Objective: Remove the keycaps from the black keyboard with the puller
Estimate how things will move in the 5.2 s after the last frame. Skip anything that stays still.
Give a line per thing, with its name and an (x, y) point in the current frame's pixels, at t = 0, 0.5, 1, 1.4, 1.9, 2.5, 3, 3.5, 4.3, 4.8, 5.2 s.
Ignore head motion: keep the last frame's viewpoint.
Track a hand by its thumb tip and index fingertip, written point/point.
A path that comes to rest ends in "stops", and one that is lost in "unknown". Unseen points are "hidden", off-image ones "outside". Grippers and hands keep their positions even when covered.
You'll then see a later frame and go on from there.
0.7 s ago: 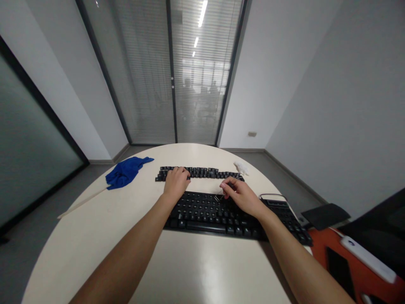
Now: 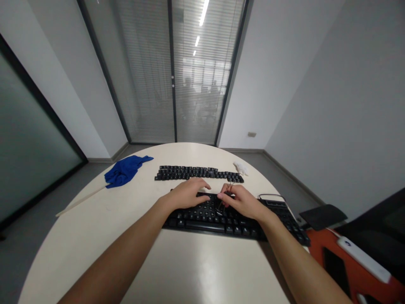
wire keycap puller with black handle: (225, 196) (220, 201) (223, 197) (224, 192) stops
black keycap: hidden hidden hidden (213, 201) (209, 194) (209, 195) (209, 197) (206, 189) (193, 175) stops
left hand: (208, 198)/(211, 190) (205, 212)/(211, 198) (205, 211)/(211, 203) (211, 213)/(212, 200) (208, 198)/(209, 193) (208, 198)/(208, 194) (210, 200)/(213, 196) (206, 192)/(208, 188) (194, 177)/(194, 175) stops
right hand: (218, 194)/(222, 201) (211, 208)/(212, 211) (212, 201)/(213, 206) (216, 190)/(214, 197) (216, 190)/(211, 193) (215, 188)/(209, 188) (214, 189)/(211, 191) (218, 182)/(214, 188) (218, 182)/(214, 190) stops

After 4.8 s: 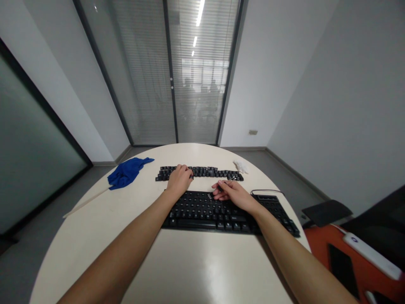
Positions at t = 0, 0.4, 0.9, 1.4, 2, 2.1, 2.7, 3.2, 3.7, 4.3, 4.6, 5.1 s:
wire keycap puller with black handle: (223, 187) (223, 187) (223, 190) (214, 201) (216, 196) (216, 195) (220, 193) (218, 191) (216, 191) stops
left hand: (192, 178)/(193, 176) (192, 179)/(193, 177) (209, 198)/(210, 190) (196, 201)/(206, 195) (204, 208)/(209, 204) (205, 211)/(208, 206) (206, 213)/(208, 207) (206, 209)/(207, 202) (202, 206)/(205, 201) (204, 204)/(206, 200) (203, 202)/(208, 198) (206, 207)/(208, 204)
right hand: (217, 180)/(213, 189) (217, 181)/(214, 190) (215, 193)/(215, 202) (206, 206)/(207, 211) (211, 198)/(210, 202) (211, 198)/(210, 202) (214, 197)/(212, 200) (214, 191)/(215, 198) (210, 193)/(208, 198) (209, 193)/(207, 197) (210, 191)/(205, 189) (209, 192)/(205, 194)

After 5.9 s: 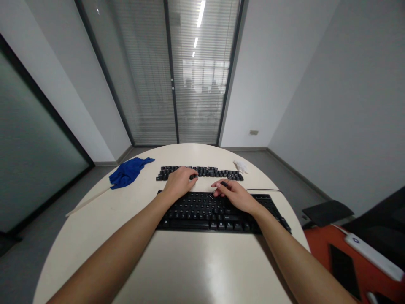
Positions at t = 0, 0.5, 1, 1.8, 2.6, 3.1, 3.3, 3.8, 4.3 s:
wire keycap puller with black handle: (224, 185) (223, 185) (223, 185) (222, 190) (212, 198) (214, 193) (212, 196) (215, 195) (219, 188)
left hand: (196, 178)/(198, 176) (197, 178)/(199, 178) (197, 179)/(198, 179) (204, 191)/(204, 186) (200, 205)/(205, 195) stops
right hand: (216, 184)/(211, 188) (216, 185)/(211, 188) (215, 185)/(211, 189) (214, 191)/(212, 200) (205, 203)/(210, 212) (206, 196)/(210, 209) (205, 201)/(209, 213) (209, 201)/(209, 208) (211, 189)/(208, 196)

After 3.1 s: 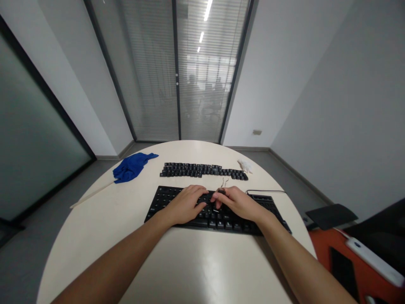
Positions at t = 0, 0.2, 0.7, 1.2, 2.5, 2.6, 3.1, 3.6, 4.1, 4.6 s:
black keycap: hidden hidden hidden (212, 196) (208, 194) (207, 195) stops
right hand: (213, 195)/(216, 208) (212, 200)/(215, 212) (216, 200)/(215, 207) (217, 188)/(213, 194) (214, 186)/(206, 190) (213, 186)/(206, 190) (213, 186)/(206, 188) (213, 186)/(205, 189) (211, 189)/(202, 189) (210, 187)/(203, 186)

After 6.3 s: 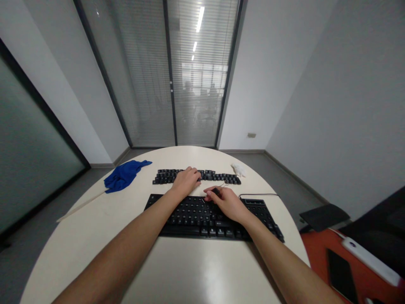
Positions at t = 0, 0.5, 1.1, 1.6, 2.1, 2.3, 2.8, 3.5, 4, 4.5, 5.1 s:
black keyboard: (209, 215) (209, 215) (209, 215) (207, 217) (196, 216) stops
wire keycap puller with black handle: (215, 192) (215, 192) (216, 191) (219, 196) (206, 205) (204, 205) (207, 199) (210, 198) (211, 194) (211, 192) (210, 190)
black keycap: hidden hidden hidden hidden hidden hidden hidden (202, 210) (199, 203) (198, 200) (197, 198)
left hand: (199, 183)/(199, 181) (198, 184)/(198, 181) (198, 183)/(198, 181) (206, 203)/(206, 197) (194, 205)/(197, 195) (194, 206)/(198, 199) (195, 205)/(199, 201) (201, 220)/(201, 212) (199, 209)/(199, 206) (198, 206)/(197, 200) (195, 202)/(198, 200)
right hand: (207, 191)/(204, 194) (207, 191)/(205, 198) (210, 187)/(205, 194) (210, 198)/(211, 210) (198, 210)/(198, 215) (195, 210)/(197, 212) (201, 203)/(202, 205) (204, 205)/(205, 210) (204, 198)/(198, 199) (204, 196)/(200, 203) (202, 193)/(199, 199)

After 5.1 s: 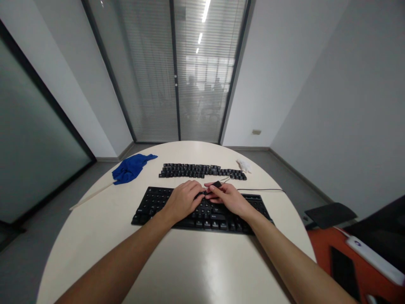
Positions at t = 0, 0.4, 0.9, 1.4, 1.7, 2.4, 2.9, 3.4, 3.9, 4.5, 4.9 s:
wire keycap puller with black handle: (217, 184) (216, 183) (217, 184) (217, 184) (217, 185) (229, 179) (230, 180) (229, 180) (225, 189) stops
black keycap: (204, 192) (204, 193) (203, 191) (203, 191) (204, 193) (204, 179) (209, 175) stops
left hand: (203, 195)/(205, 194) (202, 195)/(203, 194) (201, 193)/(204, 191) (203, 194)/(204, 191) (204, 194)/(208, 191) (203, 183)/(205, 180) (209, 178)/(210, 177) (208, 178)/(209, 176) (207, 179)/(209, 175) (213, 220)/(217, 200) (204, 219)/(207, 198)
right hand: (209, 187)/(206, 193) (209, 186)/(205, 180) (209, 185)/(204, 185) (208, 185)/(204, 184) (208, 186)/(204, 184) (224, 175)/(219, 181) (225, 175)/(220, 182) (224, 175)/(219, 182) (218, 187)/(216, 196) (224, 183)/(222, 193) (216, 187)/(221, 197)

